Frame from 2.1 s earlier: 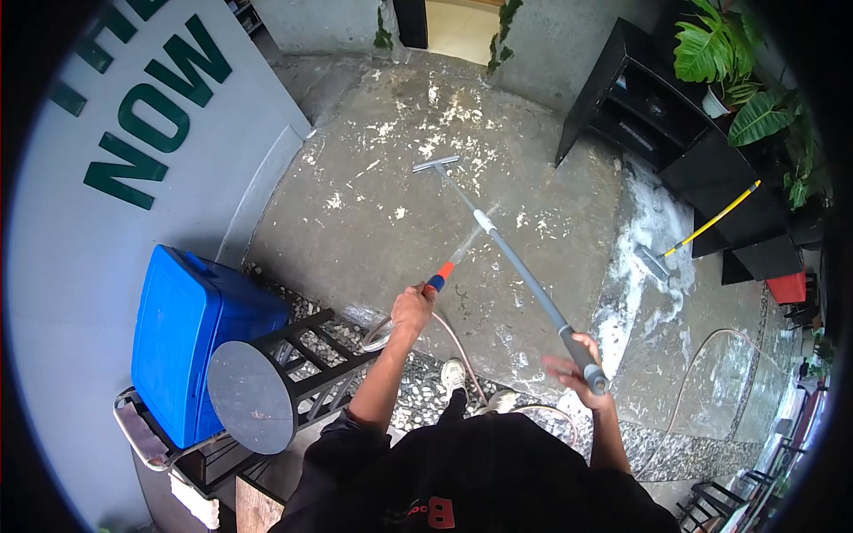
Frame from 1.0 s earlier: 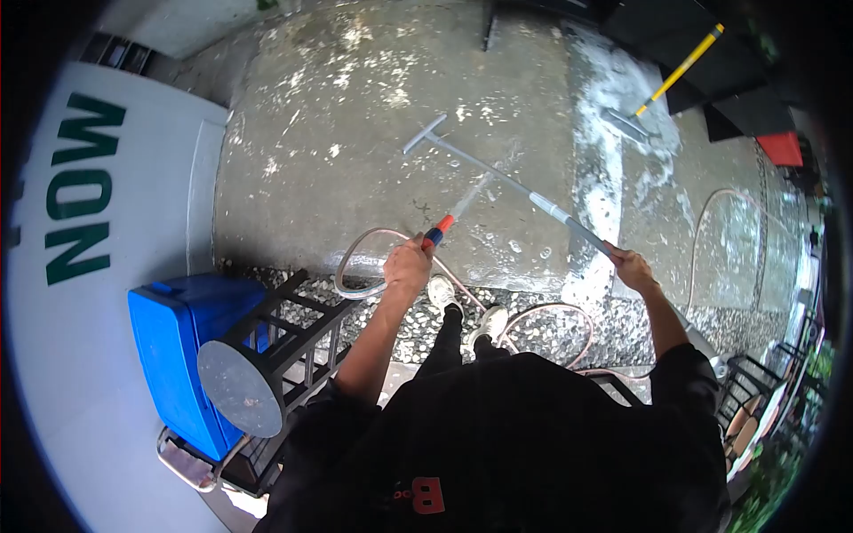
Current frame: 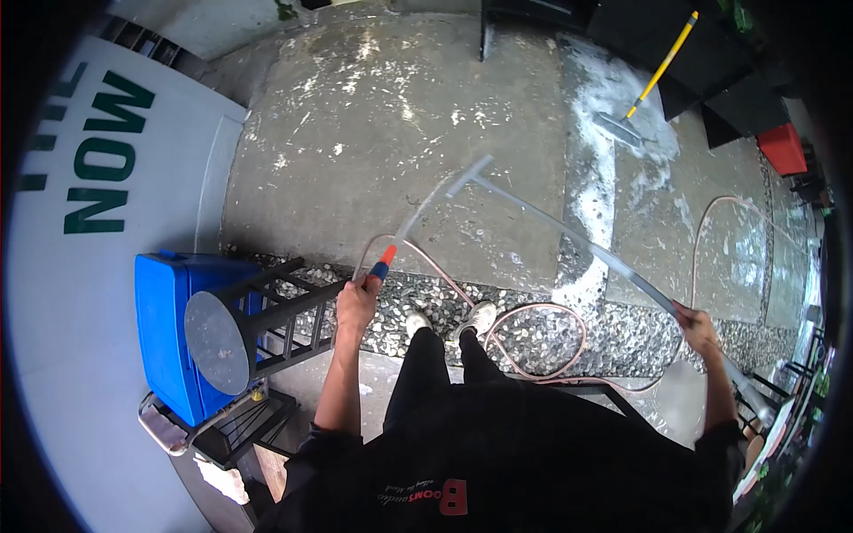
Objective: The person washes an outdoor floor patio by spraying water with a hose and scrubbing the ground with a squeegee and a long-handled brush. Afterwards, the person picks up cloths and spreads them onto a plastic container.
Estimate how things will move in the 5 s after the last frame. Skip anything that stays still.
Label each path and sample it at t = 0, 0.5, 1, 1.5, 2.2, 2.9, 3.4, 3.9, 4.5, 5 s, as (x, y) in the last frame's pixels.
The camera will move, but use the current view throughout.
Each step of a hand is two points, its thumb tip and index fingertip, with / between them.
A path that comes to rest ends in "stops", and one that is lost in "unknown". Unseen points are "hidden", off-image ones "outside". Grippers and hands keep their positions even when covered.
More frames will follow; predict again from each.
pink garden hose with orange and blue nozzle: (381, 269) (343, 301) (360, 345) (321, 384) (322, 396) (397, 366) (442, 302) (474, 224) (499, 86) (494, 80)
gray long-handled squeegee: (608, 259) (402, 224) (512, 374) (493, 409) (378, 357) (538, 441) (567, 368) (598, 345) (584, 85) (539, 49)
left hand: (379, 280)/(369, 278) (340, 315)/(337, 311) (354, 354)/(352, 342) (316, 394)/(315, 391) (321, 407)/(323, 406) (390, 380)/(390, 373) (428, 321)/(424, 307) (466, 249)/(453, 237) (497, 94)/(484, 95) (496, 83)/(481, 91)
right hand: (677, 315)/(674, 302) (447, 259)/(444, 247) (550, 450)/(554, 435) (523, 485)/(527, 472) (425, 401)/(422, 386) (559, 504)/(565, 492) (571, 443)/(579, 432) (609, 449)/(619, 432) (625, 176)/(625, 175) (552, 77)/(548, 80)

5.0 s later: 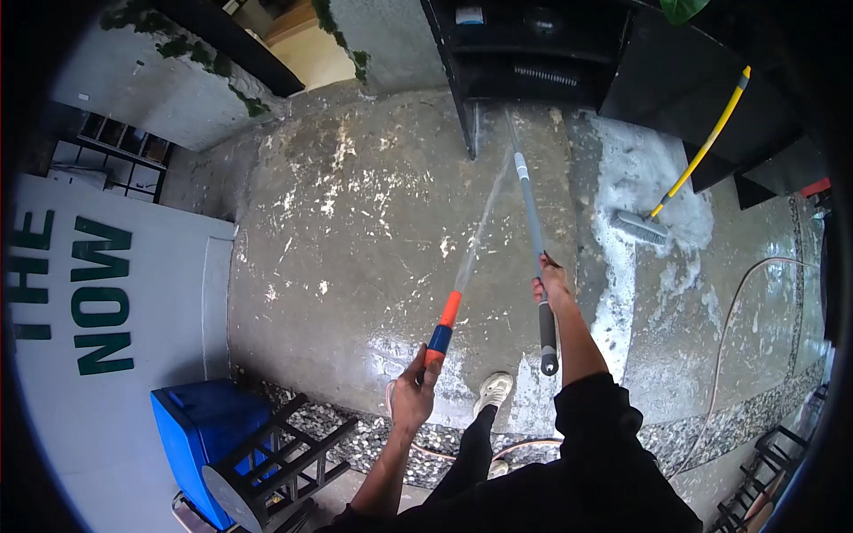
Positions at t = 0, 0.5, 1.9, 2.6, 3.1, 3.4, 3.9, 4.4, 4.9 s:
pink garden hose with orange and blue nozzle: (440, 338) (435, 323) outside outside outside outside (667, 475) (751, 379) (765, 355)
gray long-handled squeegee: (529, 204) (570, 246) outside outside outside outside outside hidden hidden
left hand: (435, 363)/(423, 352) (430, 347)/(419, 337) outside outside outside outside (661, 489)/(655, 476) (748, 393)/(739, 393) (765, 369)/(755, 367)
right hand: (545, 259)/(541, 257) (613, 360)/(611, 351) outside unknown

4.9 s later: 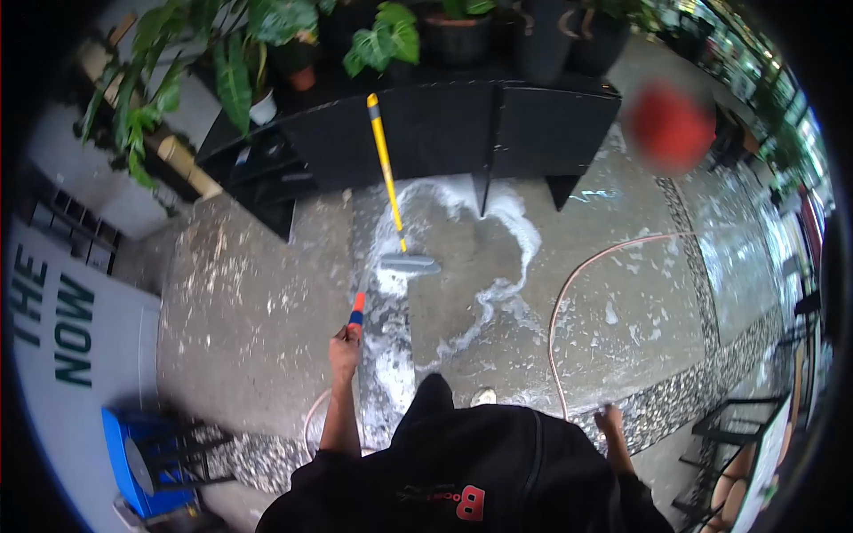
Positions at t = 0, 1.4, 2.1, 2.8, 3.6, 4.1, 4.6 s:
pink garden hose with orange and blue nozzle: (356, 317) (316, 254) (362, 275) (329, 287) (288, 330) (298, 246) (304, 254)
yellow long-handled brush: (386, 173) (430, 216) (451, 203) (477, 255) (520, 513) (418, 300) (398, 240)
left hand: (352, 328)/(349, 330) (314, 261)/(311, 264) (358, 281)/(353, 283) (324, 298)/(317, 295) (278, 343)/(274, 333) (292, 256)/(290, 250) (295, 262)/(296, 255)
right hand: (592, 415)/(599, 406) (463, 204)/(473, 199) (449, 205)/(449, 201) (492, 278)/(489, 269) outside (405, 339)/(412, 334) (394, 258)/(396, 250)

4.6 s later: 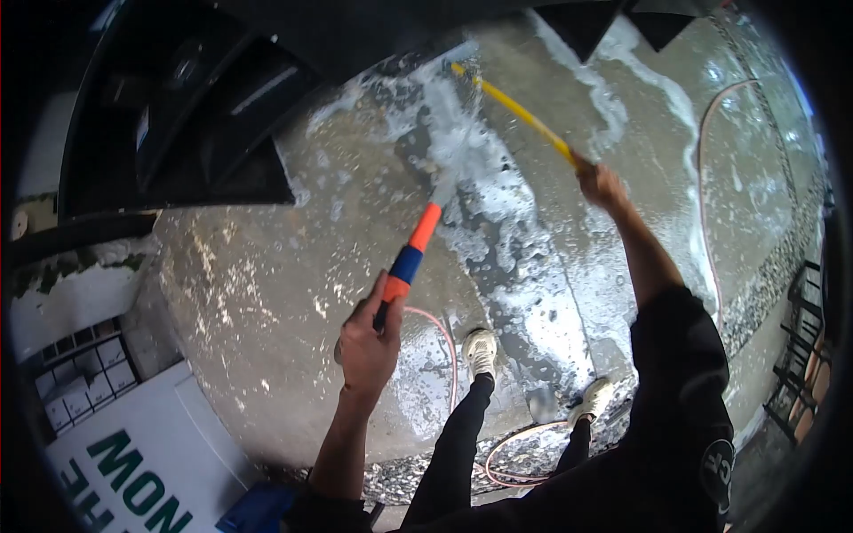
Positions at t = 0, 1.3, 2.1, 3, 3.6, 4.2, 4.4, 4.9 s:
pink garden hose with orange and blue nozzle: (407, 264) (366, 357) (339, 531) (301, 510) (335, 510) outside outside (768, 361)
yellow long-handled brush: (540, 127) (540, 209) (607, 448) outside (569, 447) outside outside (780, 362)
left hand: (397, 301)/(381, 275) (362, 395)/(340, 367) outside/(318, 524) (309, 530)/(283, 501) (332, 531)/(310, 500) outside outside/(528, 532) (748, 426)/(741, 378)
right hand: (583, 172)/(575, 154) (579, 276)/(577, 248) (635, 498)/(635, 475) outside (589, 498)/(590, 476) outside outside (767, 420)/(766, 400)

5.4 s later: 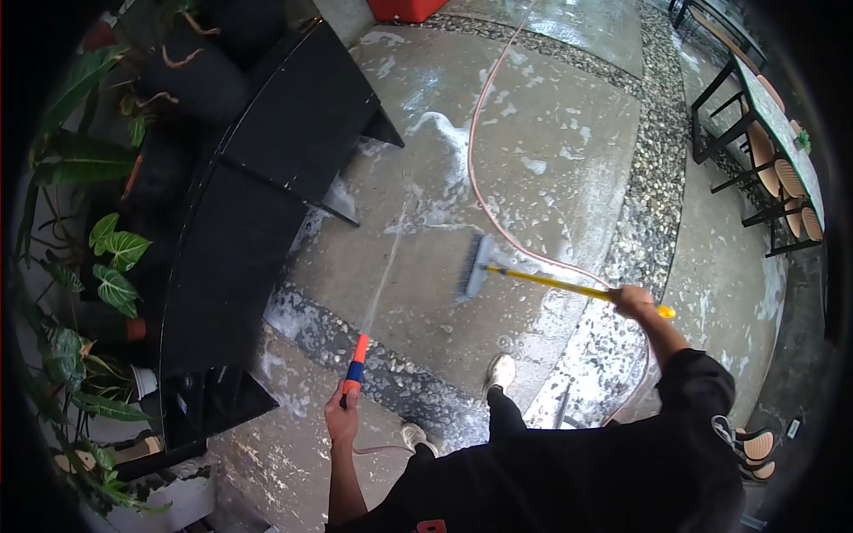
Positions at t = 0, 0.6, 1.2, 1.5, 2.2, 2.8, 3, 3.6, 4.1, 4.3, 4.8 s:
pink garden hose with orange and blue nozzle: (355, 370) (343, 346) (348, 279) (368, 289) (484, 366) (471, 361) (444, 341) (474, 312) (604, 285) (614, 279) (648, 180)
yellow long-handled brush: (570, 286) (683, 310) (405, 175) (391, 166) (616, 254) (700, 334) (695, 342) (740, 332) (763, 298) (767, 262) (760, 205)
left hand: (353, 391)/(342, 383) (347, 365)/(335, 360) (351, 291)/(342, 295) (371, 298)/(363, 303) (498, 387)/(476, 386) (482, 378)/(460, 379) (454, 358)/(434, 360) (482, 319)/(465, 324) (607, 282)/(601, 302) (621, 279)/(615, 297) (655, 180)/(653, 196)
right hand: (618, 307)/(613, 300) (710, 322)/(714, 327) (430, 188)/(427, 181) (399, 172)/(405, 175) (669, 276)/(661, 265) (735, 366)/(733, 370) (741, 385)/(735, 387) (757, 362)/(755, 361) (787, 296)/(787, 297) (795, 246)/(796, 245) (793, 178)/(793, 175)

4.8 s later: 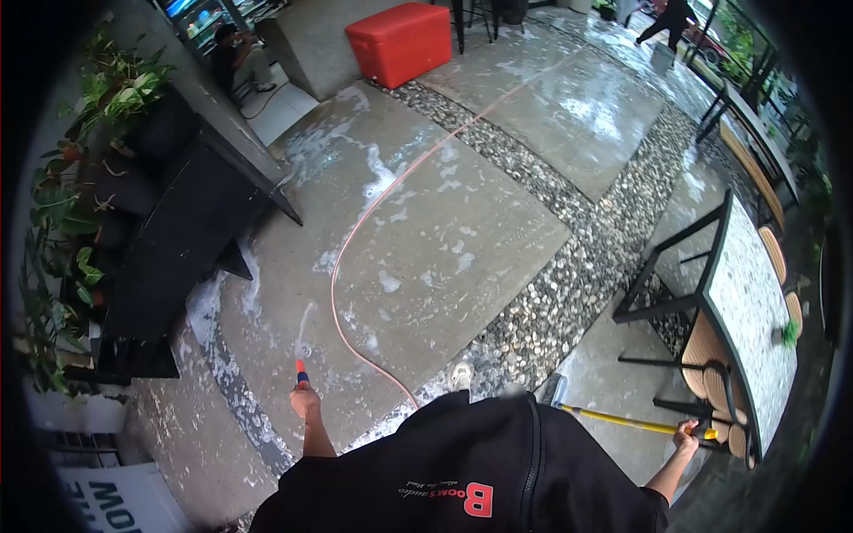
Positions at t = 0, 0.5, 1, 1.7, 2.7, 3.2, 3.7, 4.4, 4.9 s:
pink garden hose with orange and blue nozzle: (303, 377) (357, 411) (359, 433) (363, 454) (381, 500) (382, 515) (482, 522) (554, 456) (523, 411)
yellow long-handled brush: (633, 422) (672, 357) (654, 350) hidden hidden (678, 343) (678, 343) (688, 342) (681, 339)
left hand: (303, 381)/(302, 391) (357, 413)/(358, 425) (362, 436)/(363, 444) (366, 458)/(371, 462) (393, 508)/(384, 511) (391, 525)/(379, 525) outside/(469, 529) (553, 470)/(539, 460) (529, 423)/(514, 423)
right hand: (695, 423)/(696, 420) (726, 342)/(718, 337) (683, 306)/(678, 311) (381, 341)/(374, 341) (457, 336)/(460, 326) (599, 402)/(609, 399) (538, 437)/(530, 438) (741, 348)/(757, 346) (743, 307)/(743, 305)

